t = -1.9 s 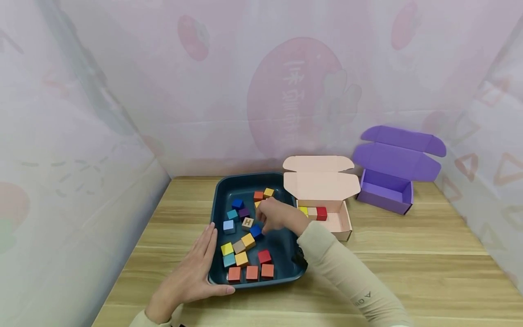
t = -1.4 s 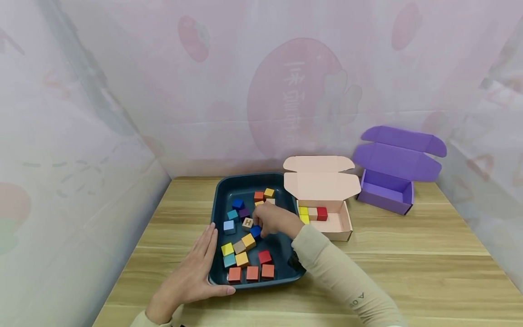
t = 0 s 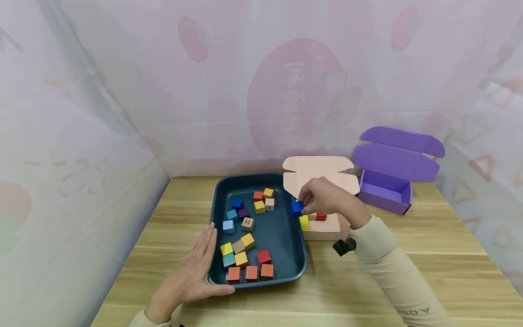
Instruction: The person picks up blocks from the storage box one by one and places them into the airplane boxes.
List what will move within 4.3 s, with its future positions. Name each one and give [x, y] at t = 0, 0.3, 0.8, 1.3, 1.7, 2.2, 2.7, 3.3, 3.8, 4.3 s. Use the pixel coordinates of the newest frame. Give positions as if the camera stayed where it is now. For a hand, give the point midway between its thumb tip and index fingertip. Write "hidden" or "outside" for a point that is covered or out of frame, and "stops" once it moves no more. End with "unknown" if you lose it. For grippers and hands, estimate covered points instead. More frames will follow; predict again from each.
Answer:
dark blue cube block: [297, 208] [310, 209] [315, 218] stops
right hand: [294, 209] [307, 209] [311, 219] [308, 223] [309, 221] [306, 214] [285, 214] [263, 246] [257, 257] [258, 256]

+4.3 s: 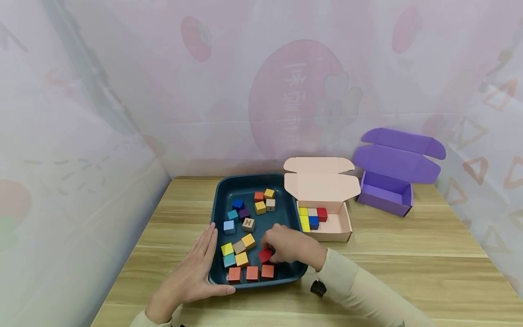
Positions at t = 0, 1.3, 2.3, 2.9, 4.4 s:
red cube block: [266, 255] [312, 220] [317, 226] [315, 228] hidden
right hand: [259, 257] [309, 221] [312, 227] [314, 228] [257, 220]

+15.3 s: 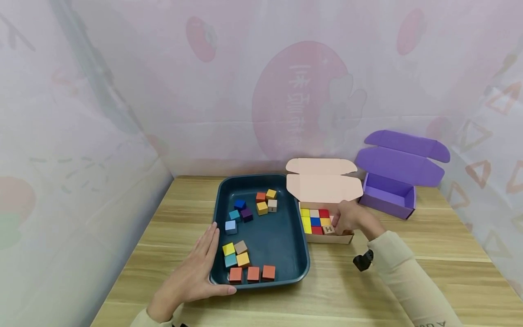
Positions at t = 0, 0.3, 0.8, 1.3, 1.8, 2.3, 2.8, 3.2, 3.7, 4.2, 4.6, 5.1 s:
red-orange cube block: [269, 272] [269, 272] [269, 272] [269, 272] [269, 272] [268, 272] [268, 271] [285, 253] [315, 231] [337, 219] stops
right hand: [329, 230] [327, 231] [327, 230] [299, 219] [272, 250] [261, 271] [261, 273] [278, 254] [312, 231] [331, 220] stops

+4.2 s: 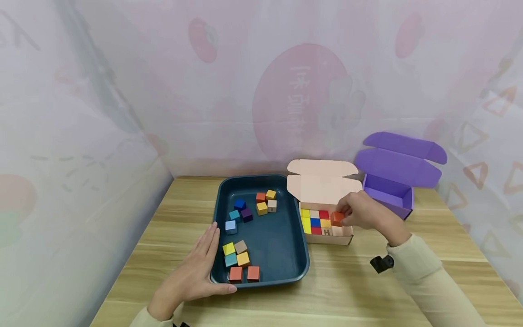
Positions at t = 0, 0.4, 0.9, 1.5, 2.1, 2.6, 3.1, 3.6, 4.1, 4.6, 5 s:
right hand: [330, 220] [333, 219] [332, 219] [328, 220] [328, 213] [314, 215] [284, 235] [260, 250] [246, 271] [245, 273] [252, 270]

